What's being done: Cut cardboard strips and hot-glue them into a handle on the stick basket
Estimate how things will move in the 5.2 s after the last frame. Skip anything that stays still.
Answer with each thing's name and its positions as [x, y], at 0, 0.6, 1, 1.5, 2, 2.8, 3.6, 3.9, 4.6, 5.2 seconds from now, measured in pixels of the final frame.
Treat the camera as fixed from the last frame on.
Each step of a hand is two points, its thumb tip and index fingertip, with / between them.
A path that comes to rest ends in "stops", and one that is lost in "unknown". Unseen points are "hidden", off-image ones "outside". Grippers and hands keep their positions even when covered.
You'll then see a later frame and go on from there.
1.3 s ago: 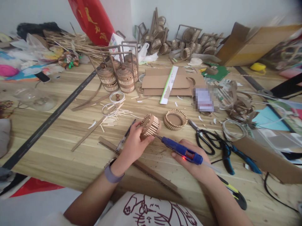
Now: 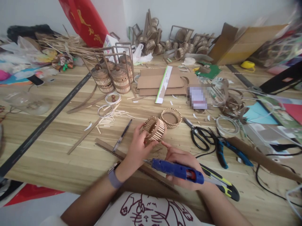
blue hot glue gun: [177, 171] [177, 169] [176, 169] [174, 170] [173, 171] [180, 160] [180, 147] stops
left hand: [158, 140]/[153, 133] [160, 142]/[154, 136] [160, 143]/[155, 137] [162, 145]/[157, 133] [161, 145]/[156, 136] [154, 138]/[151, 131] [150, 134]/[149, 128] [150, 135]/[149, 128] stops
right hand: [166, 177]/[166, 172] [165, 176]/[166, 171] [165, 176]/[166, 171] [164, 176]/[165, 170] [163, 178]/[164, 172] [167, 163]/[170, 163] [169, 149]/[180, 156] stops

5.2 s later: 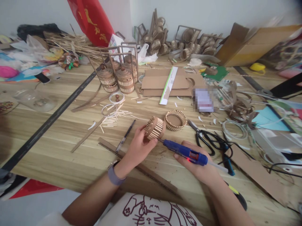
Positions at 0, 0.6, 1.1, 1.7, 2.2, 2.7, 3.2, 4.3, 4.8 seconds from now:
blue hot glue gun: [185, 152] [187, 152] [188, 152] [188, 153] [189, 153] [185, 152] [190, 153] [193, 151] [194, 152]
left hand: [155, 139]/[154, 129] [157, 140]/[154, 129] [157, 140]/[154, 129] [157, 140]/[155, 129] [156, 139]/[154, 129] [153, 137]/[150, 127] [152, 138]/[149, 131] [149, 143]/[151, 144] [149, 144]/[150, 145]
right hand: [172, 152]/[186, 161] [175, 153]/[187, 161] [176, 152]/[188, 161] [177, 153]/[187, 160] [176, 153]/[188, 161] [175, 154]/[187, 160] [179, 155]/[193, 161] stops

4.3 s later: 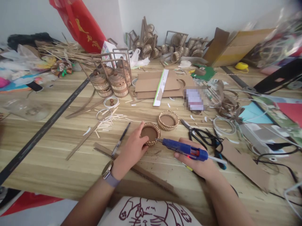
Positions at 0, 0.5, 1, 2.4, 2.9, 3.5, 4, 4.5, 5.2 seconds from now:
blue hot glue gun: [184, 149] [185, 149] [186, 149] [211, 141] [195, 145] [198, 145] [195, 147] stops
round stick basket: [150, 134] [150, 134] [147, 130] [140, 125] stops
round stick basket: [168, 120] [168, 120] [168, 120] [173, 134] [162, 139] [159, 139] [159, 137] stops
left hand: [145, 144]/[147, 145] [145, 145]/[145, 146] [142, 141]/[144, 142] [171, 139]/[172, 140] [166, 146]/[167, 146] [163, 146]/[164, 146] stops
right hand: [173, 152]/[186, 159] [172, 152]/[186, 158] [174, 152]/[188, 158] [197, 142]/[196, 142] [179, 147]/[173, 142] [184, 150]/[179, 148] [184, 154]/[185, 155] [184, 155]/[185, 157] [183, 155]/[186, 159]

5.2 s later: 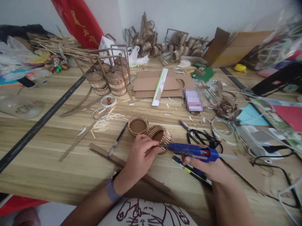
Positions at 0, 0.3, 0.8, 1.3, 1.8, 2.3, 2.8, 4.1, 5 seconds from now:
blue hot glue gun: [193, 151] [192, 151] [193, 151] [193, 152] [192, 152] [194, 152] [202, 151] [181, 158] [179, 157]
round stick basket: [159, 139] [159, 138] [160, 139] [159, 139] [158, 140] [158, 140] [160, 141] [160, 148] [159, 147]
left hand: [161, 147]/[162, 147] [160, 147]/[161, 147] [158, 146]/[161, 147] [158, 146]/[161, 147] [157, 145]/[159, 145] [156, 144]/[158, 145] [157, 144]/[158, 145] [163, 158]/[168, 159] [162, 157]/[167, 158]
right hand: [182, 158]/[185, 161] [182, 158]/[185, 161] [181, 158]/[181, 157] [182, 160]/[179, 153] [181, 160]/[180, 148] [182, 158]/[180, 150] [189, 157]/[184, 153] [170, 157]/[171, 155] [169, 158]/[170, 156]

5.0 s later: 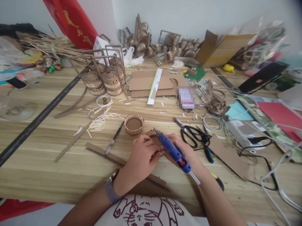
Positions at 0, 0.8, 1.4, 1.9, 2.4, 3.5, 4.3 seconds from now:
blue hot glue gun: [173, 151] [172, 151] [187, 140] [201, 140] hidden [186, 148] [185, 149]
round stick basket: [155, 143] [155, 141] [161, 137] [164, 142] [155, 135] [141, 126] [139, 125]
left hand: [158, 152]/[162, 153] [156, 151]/[161, 151] [157, 148]/[158, 131] [171, 159]/[153, 126] [162, 151]/[141, 120] [149, 139]/[125, 116] [150, 137]/[123, 117]
right hand: [164, 153]/[165, 150] [164, 150]/[164, 150] [170, 142]/[172, 139] [177, 145]/[183, 143] unknown

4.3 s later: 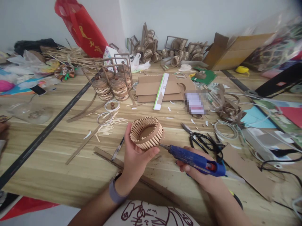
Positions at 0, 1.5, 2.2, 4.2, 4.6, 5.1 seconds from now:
blue hot glue gun: [195, 161] [193, 168] [195, 166] [209, 152] [201, 151] [193, 152]
round stick basket: [146, 132] [143, 134] [143, 133] [154, 139] [163, 146] [161, 146]
left hand: [157, 146]/[129, 123] [157, 147]/[123, 125] [157, 146]/[123, 125] [162, 151]/[138, 127] [172, 161]/[147, 128] [169, 158]/[144, 129]
right hand: [180, 165]/[182, 167] [177, 165]/[182, 169] [178, 164]/[183, 169] [185, 152]/[188, 148] [179, 156]/[180, 137] [172, 156]/[175, 142]

